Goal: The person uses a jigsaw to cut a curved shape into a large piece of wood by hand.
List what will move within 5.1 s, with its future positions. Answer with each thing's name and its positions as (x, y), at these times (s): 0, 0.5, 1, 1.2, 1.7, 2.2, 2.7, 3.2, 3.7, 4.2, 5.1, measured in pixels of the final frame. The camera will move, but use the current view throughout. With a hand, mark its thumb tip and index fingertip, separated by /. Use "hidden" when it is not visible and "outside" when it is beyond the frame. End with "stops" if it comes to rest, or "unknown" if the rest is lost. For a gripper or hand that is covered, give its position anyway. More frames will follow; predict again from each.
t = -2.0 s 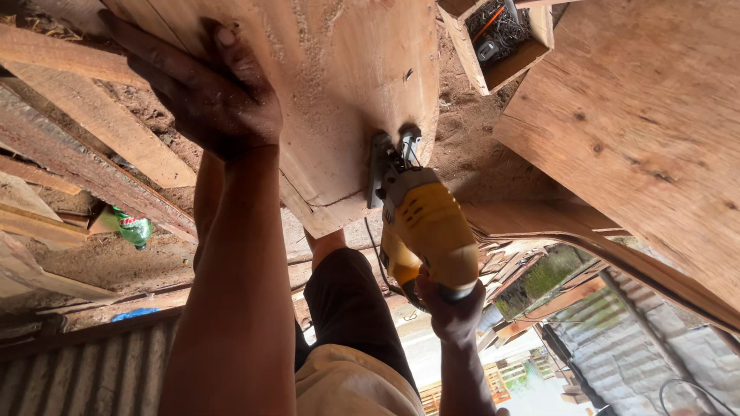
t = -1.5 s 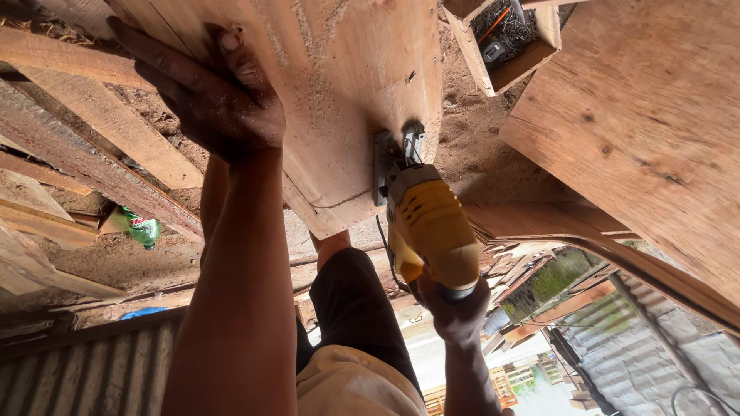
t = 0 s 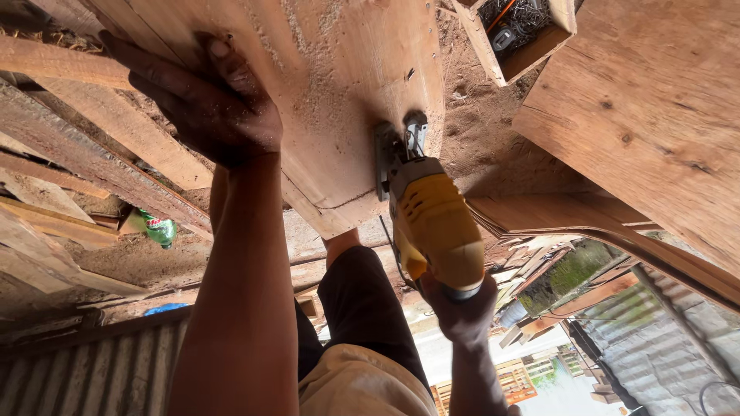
yellow electric jigsaw: (428, 215) (434, 208) (434, 204) (437, 203) (437, 199) (435, 194) (442, 189) (440, 193) (441, 191) (436, 185) (435, 180)
left hand: (216, 63)/(109, 50) (216, 63)/(112, 58) (215, 61)/(110, 57) (214, 61)/(108, 56) (211, 54)/(104, 55) (213, 52)/(107, 52) (230, 61)/(127, 56) (217, 45)/(113, 51) (209, 42)/(102, 43) (217, 42)/(114, 47) (209, 43)/(106, 44)
right hand: (428, 276)/(434, 265) (435, 274)/(444, 260) (439, 265)/(449, 248) (441, 263)/(451, 248) (442, 260)/(452, 241) (442, 259)/(450, 239) (447, 261)/(460, 242) (446, 265)/(461, 241) (445, 262)/(457, 239) (439, 258)/(447, 240) (440, 257)/(449, 233)

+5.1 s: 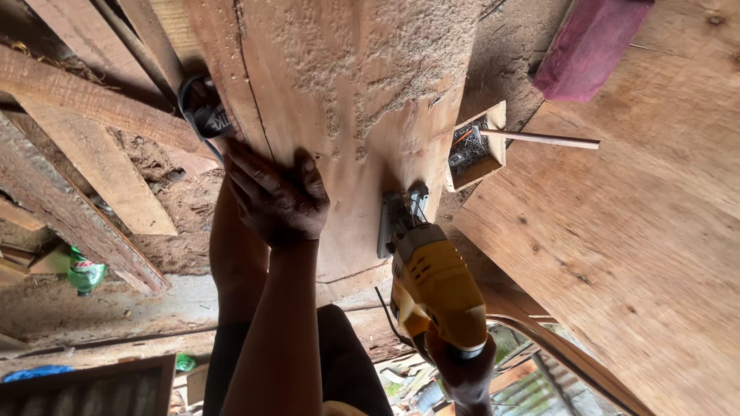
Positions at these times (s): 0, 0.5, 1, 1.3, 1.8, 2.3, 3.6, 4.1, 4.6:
yellow electric jigsaw: (431, 274) (433, 270) (436, 264) (438, 261) (436, 259) (435, 259) (395, 344) (387, 326) (379, 306)
left hand: (305, 157)/(228, 144) (303, 155)/(224, 142) (303, 152)/(224, 141) (304, 156)/(225, 142) (303, 156)/(225, 142) (310, 160)/(228, 146) (303, 165)/(224, 140) (415, 343)/(435, 328) (472, 114)/(470, 45)
right hand: (432, 338)/(440, 318) (433, 333)/(439, 314) (437, 325)/(444, 309) (438, 325)/(447, 308) (437, 324)/(449, 302) (435, 325)/(443, 309) (381, 383)/(391, 375) unknown

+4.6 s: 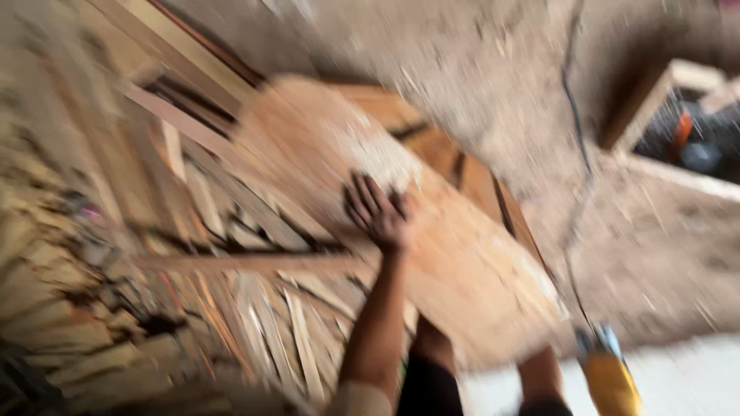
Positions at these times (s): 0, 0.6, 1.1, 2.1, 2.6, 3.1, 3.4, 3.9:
yellow electric jigsaw: (608, 376) (565, 358) (503, 324) (493, 286) (504, 285) (491, 273) stops
left hand: (398, 189)/(366, 172) (391, 187)/(361, 172) (378, 191)/(354, 170) (382, 197)/(359, 183) (364, 223)/(334, 235) (360, 225)/(330, 232) (366, 223)/(336, 231) (361, 223)/(336, 232)
right hand: (592, 403)/(611, 384) outside (506, 389)/(514, 358) (500, 352)/(516, 336) (510, 347)/(520, 334) (499, 332)/(505, 320) stops

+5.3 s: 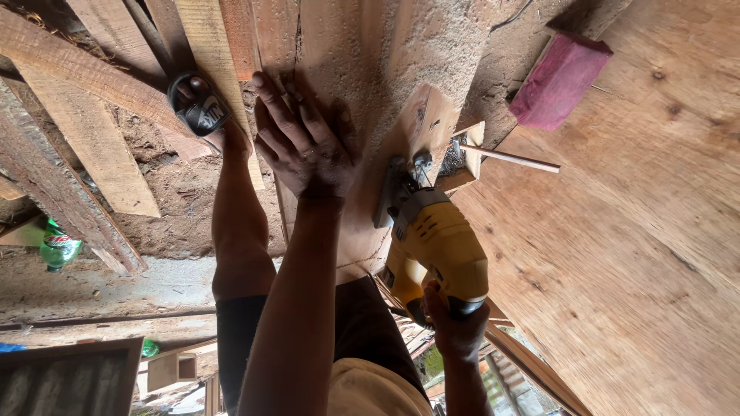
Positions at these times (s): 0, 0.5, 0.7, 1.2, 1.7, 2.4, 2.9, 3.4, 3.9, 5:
yellow electric jigsaw: (434, 238) (436, 232) (436, 231) (438, 228) (438, 224) (438, 218) (438, 220) (438, 221) (442, 214) (450, 201)
left hand: (334, 105)/(290, 78) (292, 42)/(234, 20) (293, 34)/(235, 12) (290, 38)/(239, 21) (293, 39)/(239, 24) (287, 34)/(241, 19) (290, 38)/(240, 24) (293, 43)/(240, 29) (293, 40)/(237, 23) (294, 38)/(239, 15)
right hand: (427, 291)/(431, 285) (430, 288)/(438, 277) (430, 286)/(437, 277) (432, 282)/(441, 272) (433, 279)/(440, 267) (433, 278)/(439, 269) (432, 276)/(439, 268) (430, 276)/(435, 269) (434, 273)/(441, 264) (441, 263)/(450, 252)

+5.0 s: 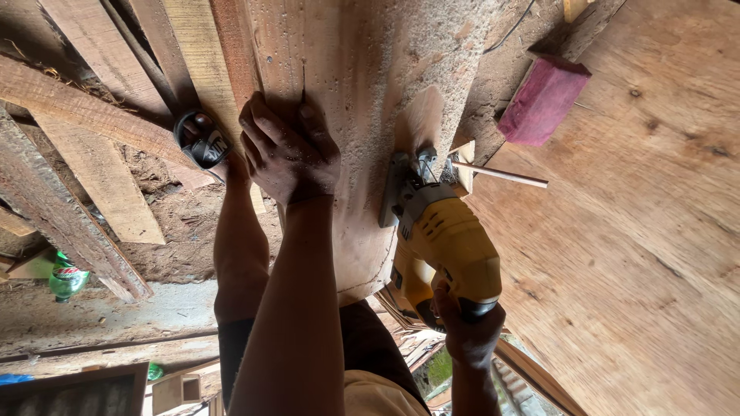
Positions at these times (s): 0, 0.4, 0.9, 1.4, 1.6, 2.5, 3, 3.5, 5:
yellow electric jigsaw: (443, 236) (446, 232) (449, 223) (449, 217) (450, 214) (457, 202) (456, 201) (456, 198) (463, 178)
left hand: (300, 106)/(251, 90) (297, 105)/(252, 91) (298, 102)/(252, 91) (296, 99)/(252, 90) (295, 96)/(250, 86) (294, 77)/(234, 66) outside outside outside
right hand: (438, 294)/(445, 282) (443, 287)/(449, 277) (445, 283)/(451, 272) (446, 279)/(452, 268) (447, 275)/(454, 264) (452, 264)/(456, 258) (451, 265)/(454, 260) (453, 261)/(458, 252) (460, 246)/(463, 238)

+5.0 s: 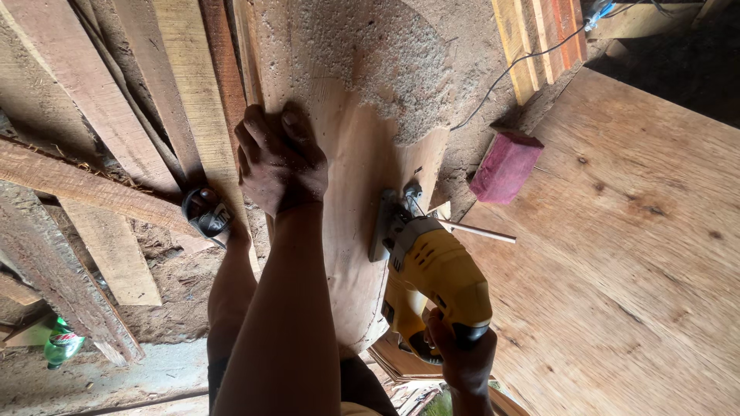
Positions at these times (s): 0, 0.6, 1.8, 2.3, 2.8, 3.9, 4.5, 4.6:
yellow electric jigsaw: (431, 265) (433, 260) (432, 260) (432, 256) (434, 255) (440, 244) (443, 236) (444, 235)
right hand: (431, 322)/(433, 314) (434, 319)/(436, 313) (429, 321)/(435, 310) (431, 316)/(437, 306) (435, 314)/(442, 304) (439, 305)/(446, 292) (444, 299)/(452, 285) (445, 298)/(453, 283)

